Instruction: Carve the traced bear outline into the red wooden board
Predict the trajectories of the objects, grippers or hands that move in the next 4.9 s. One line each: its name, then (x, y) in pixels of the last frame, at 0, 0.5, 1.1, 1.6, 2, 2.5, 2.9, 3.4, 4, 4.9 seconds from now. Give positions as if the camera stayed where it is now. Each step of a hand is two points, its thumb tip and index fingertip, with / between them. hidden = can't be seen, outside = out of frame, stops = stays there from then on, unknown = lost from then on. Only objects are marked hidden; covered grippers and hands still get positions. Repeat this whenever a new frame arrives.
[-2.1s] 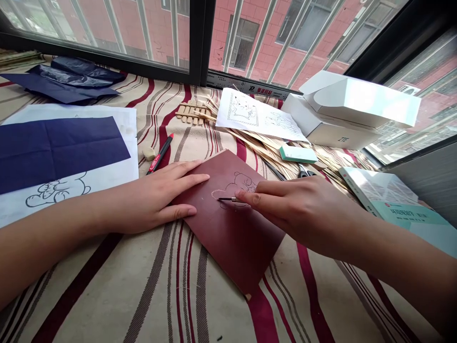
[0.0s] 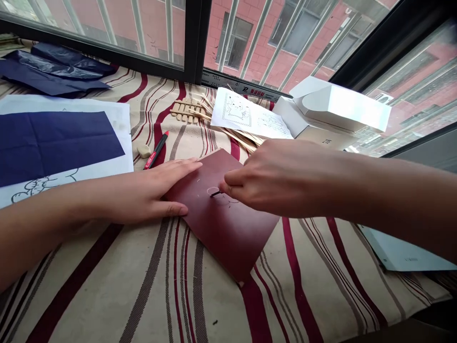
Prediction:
wood-handled carving knife: (220, 191) (225, 197) (223, 196) (223, 195) (221, 195) (219, 194) (224, 201) (222, 193) stops
left hand: (189, 207)/(200, 165) (180, 195)/(186, 171) (176, 193)/(186, 170) (175, 191)/(187, 167) (175, 195)/(188, 162) (174, 195)/(188, 158) (173, 192)/(191, 156) (174, 192)/(189, 157) (174, 194)/(190, 157) (174, 196)/(190, 158)
right hand: (244, 191)/(241, 197) (243, 205)/(237, 201) (246, 207)/(240, 205) (246, 212)/(250, 213) (245, 211)/(244, 213) (239, 202)/(250, 204) (246, 214)/(226, 198) (238, 195)/(241, 200) (244, 204)/(238, 204) (243, 202)/(241, 206)

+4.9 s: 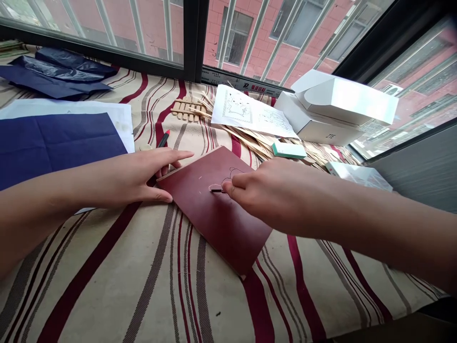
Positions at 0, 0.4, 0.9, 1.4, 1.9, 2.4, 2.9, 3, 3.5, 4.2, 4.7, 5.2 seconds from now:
wood-handled carving knife: (223, 191) (215, 188) (222, 193) (222, 198) (222, 191) (232, 176) (235, 187) (234, 192) (232, 192) (225, 191) stops
left hand: (176, 195)/(191, 157) (178, 192)/(189, 154) (178, 193)/(188, 158) (175, 195)/(190, 156) (175, 192)/(186, 149) (175, 196)/(186, 153) (182, 200)/(190, 156) (182, 201)/(190, 156) (185, 200)/(190, 157) (179, 204)/(191, 156) stops
right hand: (243, 199)/(241, 203) (233, 197)/(241, 204) (243, 207)/(240, 210) (245, 215)/(218, 195) (233, 188)/(218, 182) (238, 186)/(224, 178) (244, 190)/(227, 186) (244, 192)/(226, 189) (245, 193)/(229, 193) (243, 193)/(243, 191) (245, 196)/(248, 201) (243, 200)/(243, 199)

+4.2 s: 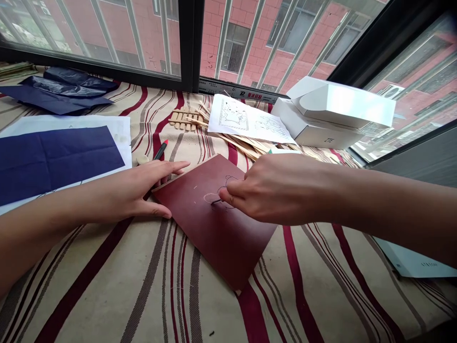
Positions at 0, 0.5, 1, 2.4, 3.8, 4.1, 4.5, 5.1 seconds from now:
right hand: (239, 202)/(239, 199) (240, 205)/(244, 210) (238, 209)/(239, 208) (230, 190)/(238, 208) (242, 197)/(229, 201) (247, 204)/(225, 198) (241, 208)/(231, 208) (236, 208)/(231, 208)

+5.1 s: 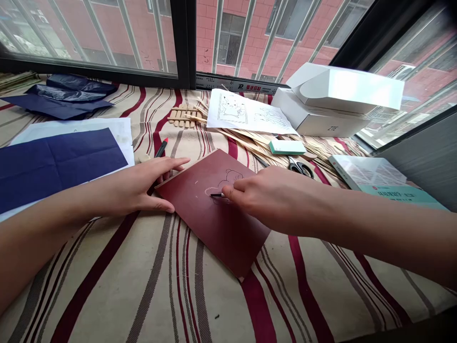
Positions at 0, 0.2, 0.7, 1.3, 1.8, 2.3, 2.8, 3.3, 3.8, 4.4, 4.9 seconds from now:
wood-handled carving knife: (223, 195) (222, 195) (217, 200) (220, 231) (229, 194) (224, 195) (221, 196) (220, 197) (214, 193) (246, 165) (250, 177)
left hand: (176, 206)/(187, 161) (176, 206)/(186, 161) (175, 207)/(187, 162) (173, 208)/(186, 163) (179, 207)/(188, 162) (178, 204)/(188, 162) (176, 205)/(187, 160) (176, 205)/(187, 160) (178, 205)/(186, 159) (180, 205)/(186, 159) (179, 183)/(177, 151)
right hand: (237, 200)/(233, 201) (239, 198)/(231, 198) (236, 209)/(219, 195) (233, 223)/(214, 218) (237, 195)/(218, 191) (243, 197)/(225, 192) (239, 202)/(225, 192) (246, 207)/(220, 191) (239, 209)/(216, 188) (251, 168)/(249, 167) (255, 182)/(251, 178)

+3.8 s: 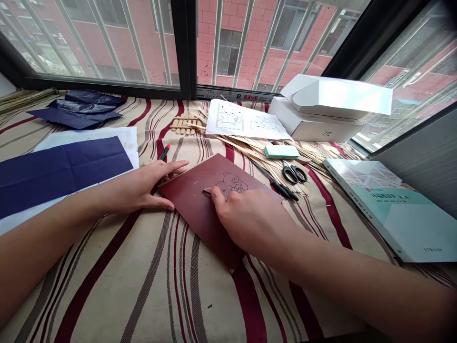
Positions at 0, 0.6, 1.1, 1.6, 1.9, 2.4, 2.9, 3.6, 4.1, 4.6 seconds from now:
wood-handled carving knife: (211, 194) (242, 168) (246, 180) (242, 171) (241, 169) (221, 198) (217, 198) stops
left hand: (177, 205)/(187, 164) (179, 205)/(187, 163) (179, 185)/(179, 156) (181, 186)/(180, 161) (178, 185)/(181, 161) (188, 203)/(185, 164) (186, 204)/(185, 166) (182, 210)/(189, 169) (183, 216)/(191, 172) (183, 215)/(191, 172)
right hand: (235, 209)/(214, 190) (246, 172)/(246, 170) (249, 184)/(247, 181) (246, 173)/(241, 172) (244, 176)/(235, 171) (235, 199)/(215, 196) (231, 206)/(224, 201) (242, 212)/(233, 206) (234, 205)/(222, 201) (235, 210)/(216, 196)

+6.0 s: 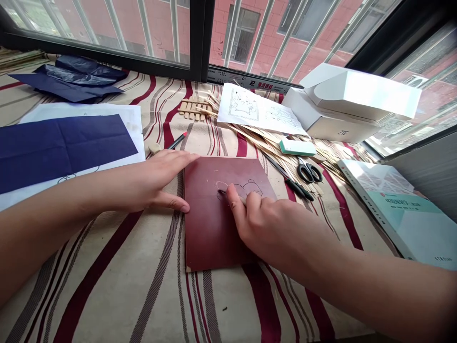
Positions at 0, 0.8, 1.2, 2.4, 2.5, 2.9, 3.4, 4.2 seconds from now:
right hand: (252, 211)/(221, 191) (254, 200)/(235, 192) (256, 202)/(238, 192) (259, 209)/(224, 191) (261, 209)/(232, 190) (258, 205)/(223, 189) (262, 210)/(227, 189) (254, 207)/(226, 187)

